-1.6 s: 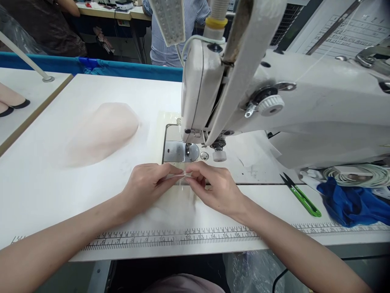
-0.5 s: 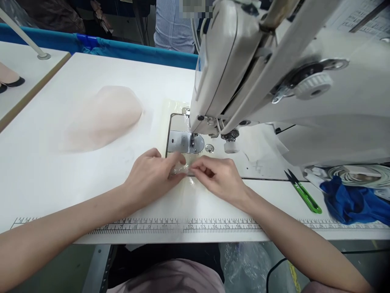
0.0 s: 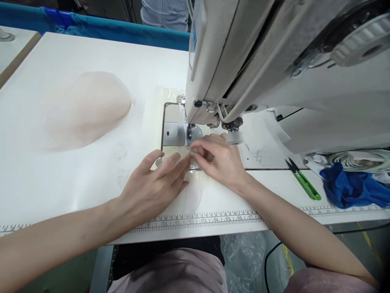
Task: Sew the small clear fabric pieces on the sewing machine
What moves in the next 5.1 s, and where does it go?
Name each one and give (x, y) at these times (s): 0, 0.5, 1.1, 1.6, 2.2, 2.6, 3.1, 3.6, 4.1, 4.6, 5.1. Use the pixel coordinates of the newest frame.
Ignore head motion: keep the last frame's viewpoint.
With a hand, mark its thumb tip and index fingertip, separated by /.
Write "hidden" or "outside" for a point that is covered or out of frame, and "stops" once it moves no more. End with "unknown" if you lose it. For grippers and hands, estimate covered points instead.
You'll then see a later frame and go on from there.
small sheer pale pink fabric piece: (190, 173) (189, 166) (191, 160) (191, 158) (193, 158) (193, 159) (191, 144) (191, 161) (190, 153) (189, 151) (187, 143)
left hand: (186, 174)/(192, 166) (186, 162)/(195, 151) (189, 161)/(194, 145) (188, 162)/(193, 145) (188, 161)/(191, 146) (171, 165)/(177, 171) (194, 156)/(177, 158) (186, 172)/(189, 168) (184, 165)/(193, 155) (182, 157)/(192, 150) (187, 144)/(192, 145)
right hand: (195, 152)/(188, 151) (206, 156)/(195, 142) (205, 153)/(197, 142) (207, 152)/(197, 140) (209, 149)/(200, 139) (209, 165)/(208, 171) (209, 144)/(199, 146) (204, 162)/(200, 169) (204, 155)/(198, 160) (203, 152)/(195, 158) (201, 143)/(195, 144)

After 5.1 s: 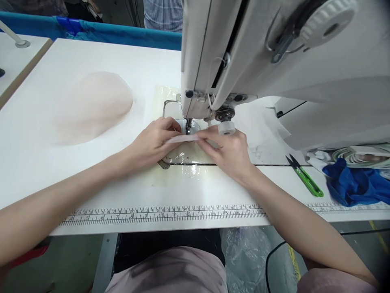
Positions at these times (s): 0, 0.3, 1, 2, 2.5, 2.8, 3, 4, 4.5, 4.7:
small sheer pale pink fabric piece: (185, 138) (184, 142) (188, 140) (187, 136) (187, 133) (187, 133) (187, 133) (189, 140) stops
left hand: (184, 138)/(190, 140) (186, 144)/(191, 146) (182, 153)/(190, 146) (180, 144)/(188, 139) (179, 140)/(188, 137) (178, 139)/(189, 137) (179, 141)/(189, 136) (184, 150)/(189, 140) (185, 154)/(194, 140) (185, 155)/(193, 141)
right hand: (198, 137)/(193, 139) (196, 142)/(192, 145) (199, 145)/(195, 150) (200, 140)/(196, 143) (200, 137)/(194, 140) unknown

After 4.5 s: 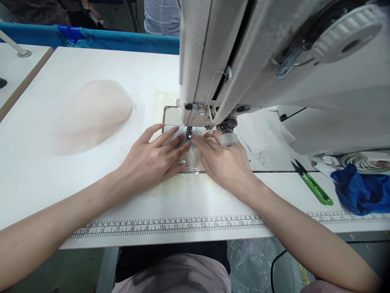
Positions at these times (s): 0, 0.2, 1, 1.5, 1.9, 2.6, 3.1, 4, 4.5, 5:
small sheer pale pink fabric piece: (191, 150) (191, 150) (188, 153) (190, 152) (189, 151) (188, 147) (188, 144) (185, 137) (183, 132) (182, 140)
left hand: (185, 162)/(195, 147) (186, 163)/(194, 148) (187, 178)/(186, 161) (182, 162)/(192, 156) (182, 166)/(189, 156) (179, 160)/(190, 154) (181, 160)/(191, 151) (183, 154)/(189, 142) (181, 151)/(185, 134) (174, 159)/(177, 144)
right hand: (211, 149)/(194, 141) (211, 149)/(194, 140) (204, 158)/(193, 154) (203, 158)/(196, 159) (201, 161)/(194, 161) (202, 155)/(192, 155) (200, 152)/(193, 150) (207, 148)/(192, 144) (209, 146)/(197, 142) (209, 149)/(198, 144)

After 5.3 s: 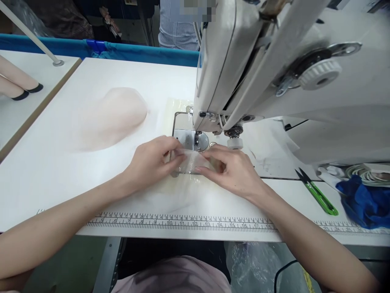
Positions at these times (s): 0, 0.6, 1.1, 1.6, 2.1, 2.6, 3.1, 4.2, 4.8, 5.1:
small sheer pale pink fabric piece: (191, 160) (188, 157) (183, 158) (182, 164) (182, 163) (182, 163) (183, 165) (188, 163) (195, 163) (196, 159)
left hand: (184, 154)/(179, 157) (193, 166)/(197, 158) (194, 169)/(184, 163) (189, 161)/(195, 161) (191, 160)/(192, 162) (192, 161)/(191, 164) (194, 161)/(187, 164) (185, 167)/(185, 151) (196, 176)/(199, 161) (195, 168)/(201, 154)
right hand: (198, 167)/(200, 162) (194, 171)/(198, 163) (197, 166)/(197, 165) (199, 165)/(200, 169) (197, 167)/(195, 162) (198, 167)/(194, 161) (197, 165)/(193, 165) (199, 162)/(196, 167) (207, 151)/(199, 150) (211, 156)/(198, 149)

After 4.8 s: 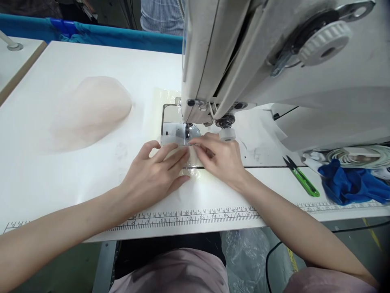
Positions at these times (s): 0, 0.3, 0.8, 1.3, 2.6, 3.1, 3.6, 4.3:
small sheer pale pink fabric piece: (186, 157) (188, 152) (188, 152) (188, 149) (190, 150) (186, 152) (184, 142) (188, 151)
left hand: (188, 170)/(190, 155) (187, 162)/(193, 147) (189, 160)/(193, 145) (189, 163)/(192, 146) (189, 160)/(191, 143) (173, 157)/(176, 165) (194, 148)/(184, 153) (180, 162)/(191, 156)
right hand: (198, 144)/(191, 144) (202, 149)/(189, 142) (203, 147)/(192, 139) (204, 146)/(194, 140) (206, 145)/(196, 140) (191, 168)/(190, 159) (200, 140)/(197, 143) (200, 157)/(195, 163)

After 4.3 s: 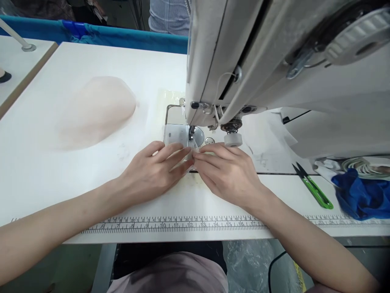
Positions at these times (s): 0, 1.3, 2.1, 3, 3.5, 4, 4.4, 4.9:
small sheer pale pink fabric piece: (190, 155) (188, 143) (189, 140) (189, 140) (189, 143) (190, 145) (188, 140) (190, 143)
left hand: (181, 166)/(194, 160) (181, 158)/(193, 152) (182, 152)/(193, 145) (189, 161)/(190, 135) (172, 146)/(189, 144) (172, 143)/(189, 141) (178, 148)/(193, 144) (177, 148)/(190, 144)
right hand: (202, 161)/(197, 167) (207, 151)/(193, 148) (209, 147)/(195, 143) (211, 147)/(195, 139) (199, 158)/(187, 155) (196, 156)/(196, 157) (197, 156)/(192, 153) (203, 151)/(196, 144)

